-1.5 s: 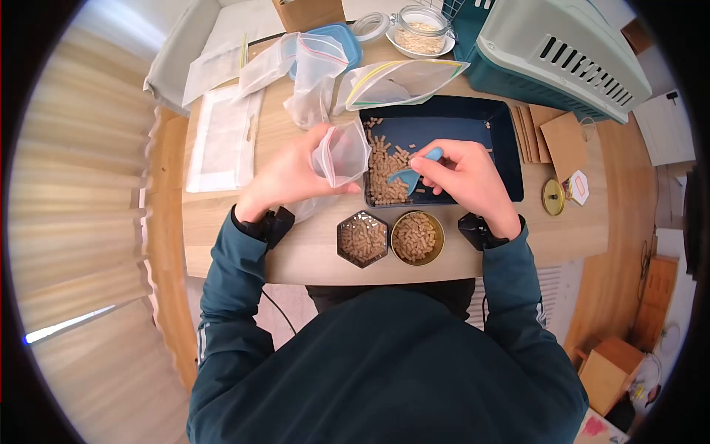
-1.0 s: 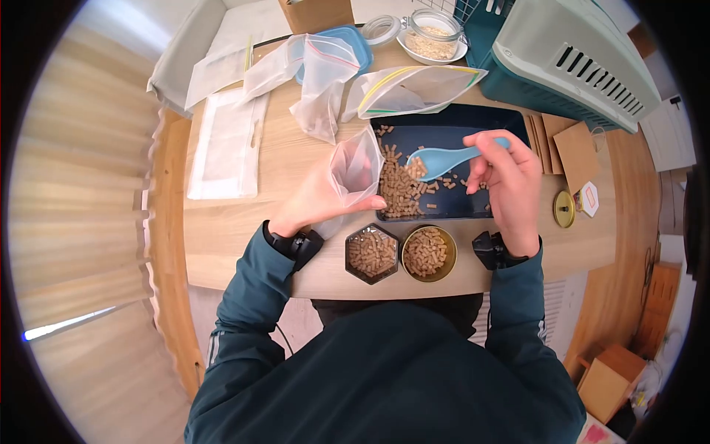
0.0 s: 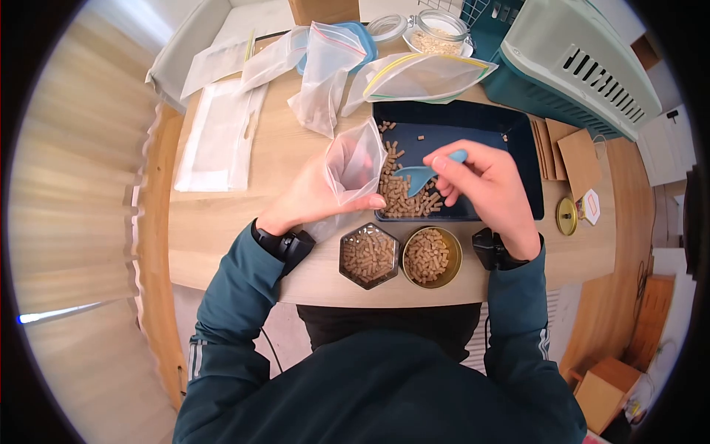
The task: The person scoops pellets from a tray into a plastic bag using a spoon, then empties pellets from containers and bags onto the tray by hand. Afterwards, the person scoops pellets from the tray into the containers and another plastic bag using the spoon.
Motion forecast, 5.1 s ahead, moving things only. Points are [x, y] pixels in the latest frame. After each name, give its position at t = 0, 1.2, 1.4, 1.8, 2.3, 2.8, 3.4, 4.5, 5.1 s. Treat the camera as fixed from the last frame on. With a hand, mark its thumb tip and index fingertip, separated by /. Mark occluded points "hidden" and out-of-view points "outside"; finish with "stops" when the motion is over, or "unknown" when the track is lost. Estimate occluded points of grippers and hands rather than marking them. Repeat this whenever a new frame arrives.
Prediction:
light blue plastic spoon: [427, 172] [419, 139] [414, 144] [421, 161] [428, 169] [437, 165] [456, 144] [459, 148] [429, 157]
right hand: [436, 164]/[430, 170] [430, 169]/[424, 146] [424, 174]/[417, 151] [435, 169]/[430, 161] [442, 164]/[430, 164] [463, 146]/[444, 152] [470, 149]/[463, 137] [499, 139]/[472, 138] [444, 167]/[439, 157]

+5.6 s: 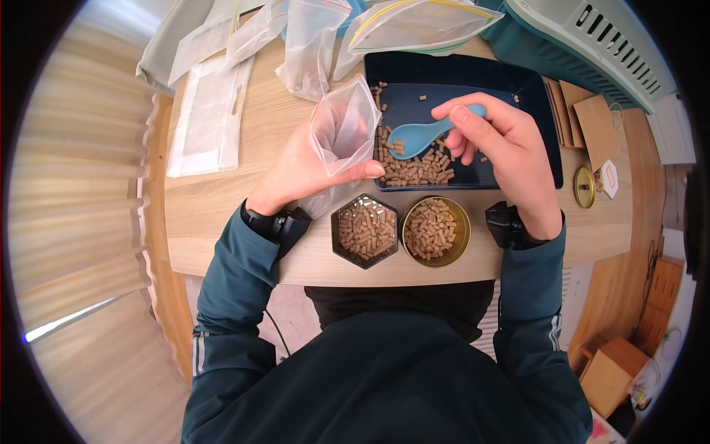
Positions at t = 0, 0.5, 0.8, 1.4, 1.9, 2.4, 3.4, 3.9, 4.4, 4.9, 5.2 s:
light blue plastic spoon: [434, 130] [419, 99] [423, 105] [419, 136] [433, 133] [431, 136] [430, 98] [414, 136] [436, 126] [430, 98] [443, 119]
right hand: [457, 114]/[438, 117] [467, 141]/[441, 104] [439, 126]/[430, 103] [433, 143]/[424, 133] [454, 113]/[437, 119] [450, 121]/[432, 126] [437, 131]/[433, 109] [434, 150]/[422, 132] [461, 110]/[440, 112] [477, 129]/[450, 94] [452, 121]/[451, 118]

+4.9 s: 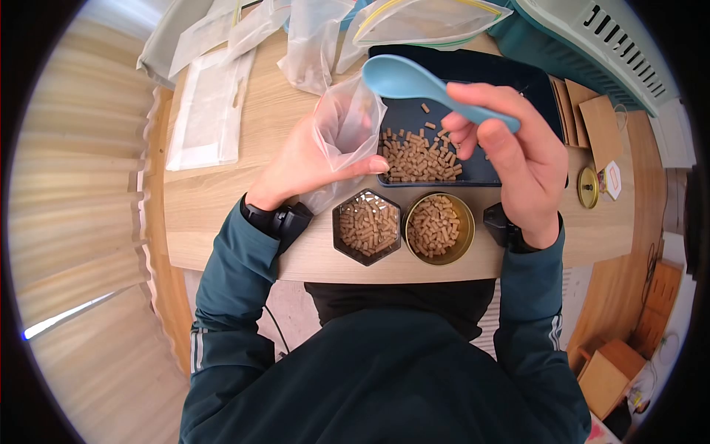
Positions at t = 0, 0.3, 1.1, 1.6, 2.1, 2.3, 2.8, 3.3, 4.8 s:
light blue plastic spoon: [438, 92] [449, 114] [443, 133] [439, 139] [458, 104] [437, 99] [417, 116] [439, 127] [441, 131]
right hand: [486, 125]/[458, 88] [459, 116]/[457, 113] [462, 113]/[446, 122] [461, 116]/[441, 126] [511, 92]/[472, 88] [495, 135]/[461, 95] [439, 138]/[430, 119] [469, 107]/[445, 112] [468, 109]/[446, 118]

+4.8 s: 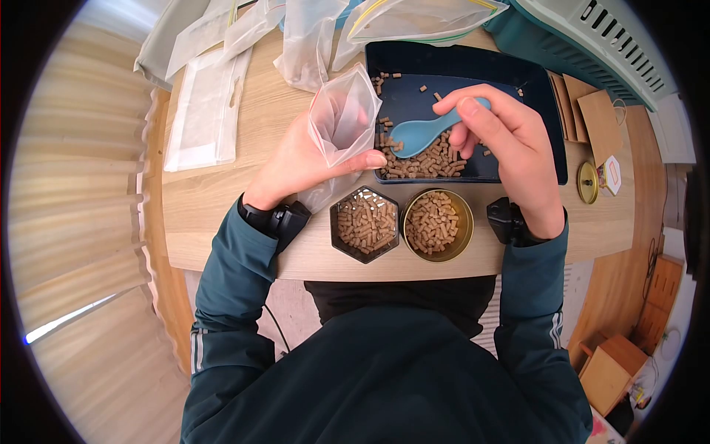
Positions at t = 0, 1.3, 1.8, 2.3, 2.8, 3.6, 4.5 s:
light blue plastic spoon: [437, 127] [418, 128] [424, 122] [425, 131] [442, 117] [434, 124] [437, 124]
right hand: [464, 103]/[442, 113] [433, 135]/[424, 124] [443, 120]/[433, 115] [447, 118]/[428, 124] [476, 95]/[448, 100] [447, 116]/[445, 114] [464, 101]/[440, 110]

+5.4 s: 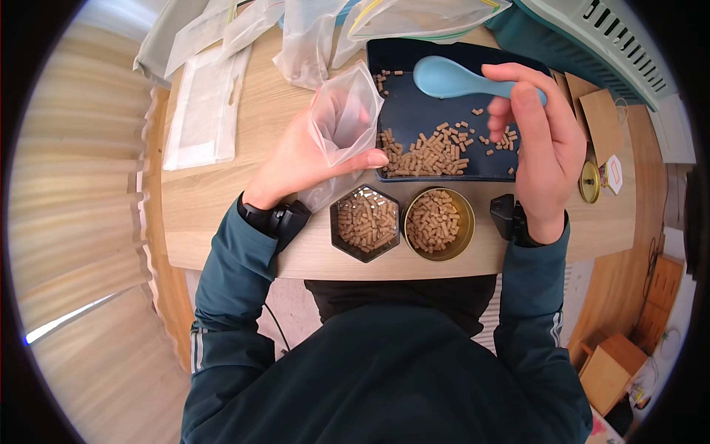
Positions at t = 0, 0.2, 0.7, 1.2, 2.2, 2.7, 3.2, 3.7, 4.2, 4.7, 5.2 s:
light blue plastic spoon: [477, 84] [490, 109] [442, 142] [436, 108] [427, 90] [417, 114] [437, 116] [423, 95] [423, 130] [432, 124] [447, 112]
left hand: [383, 161]/[360, 116] [384, 162]/[359, 115] [385, 162]/[361, 113] [384, 160]/[359, 114] [387, 161]/[361, 109] [386, 164]/[360, 113] [385, 164]/[359, 115] [382, 164]/[366, 97] [388, 163]/[360, 114] stops
right hand: [523, 93]/[491, 72] [505, 84]/[489, 91] [448, 124]/[440, 133] [454, 108]/[444, 101] [480, 131]/[451, 97] [434, 135]/[425, 116] [470, 102]/[443, 101] [484, 139]/[450, 101] [440, 138]/[431, 129] [462, 113]/[437, 112] [501, 87]/[464, 88]

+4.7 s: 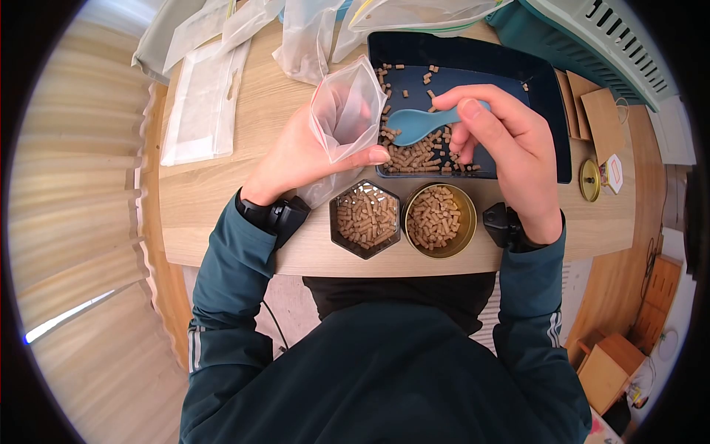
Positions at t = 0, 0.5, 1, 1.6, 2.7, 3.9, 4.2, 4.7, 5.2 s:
light blue plastic spoon: [435, 119] [450, 107] [425, 131] [440, 116] [411, 99] [421, 116] [434, 125] [458, 148] [434, 128]
left hand: [385, 160]/[360, 111] [387, 158]/[360, 109] [387, 159]/[360, 110] [387, 159]/[361, 112] [390, 155]/[371, 77] [387, 159]/[360, 110] [382, 162]/[362, 104] [387, 158]/[361, 112] [386, 159]/[361, 111]
right hand: [465, 108]/[440, 106] [505, 83]/[467, 83] [442, 135]/[430, 129] [480, 97]/[452, 100] [450, 151]/[433, 116] [437, 141]/[429, 123] [442, 134]/[444, 127] [470, 141]/[458, 114] [446, 142]/[438, 122]

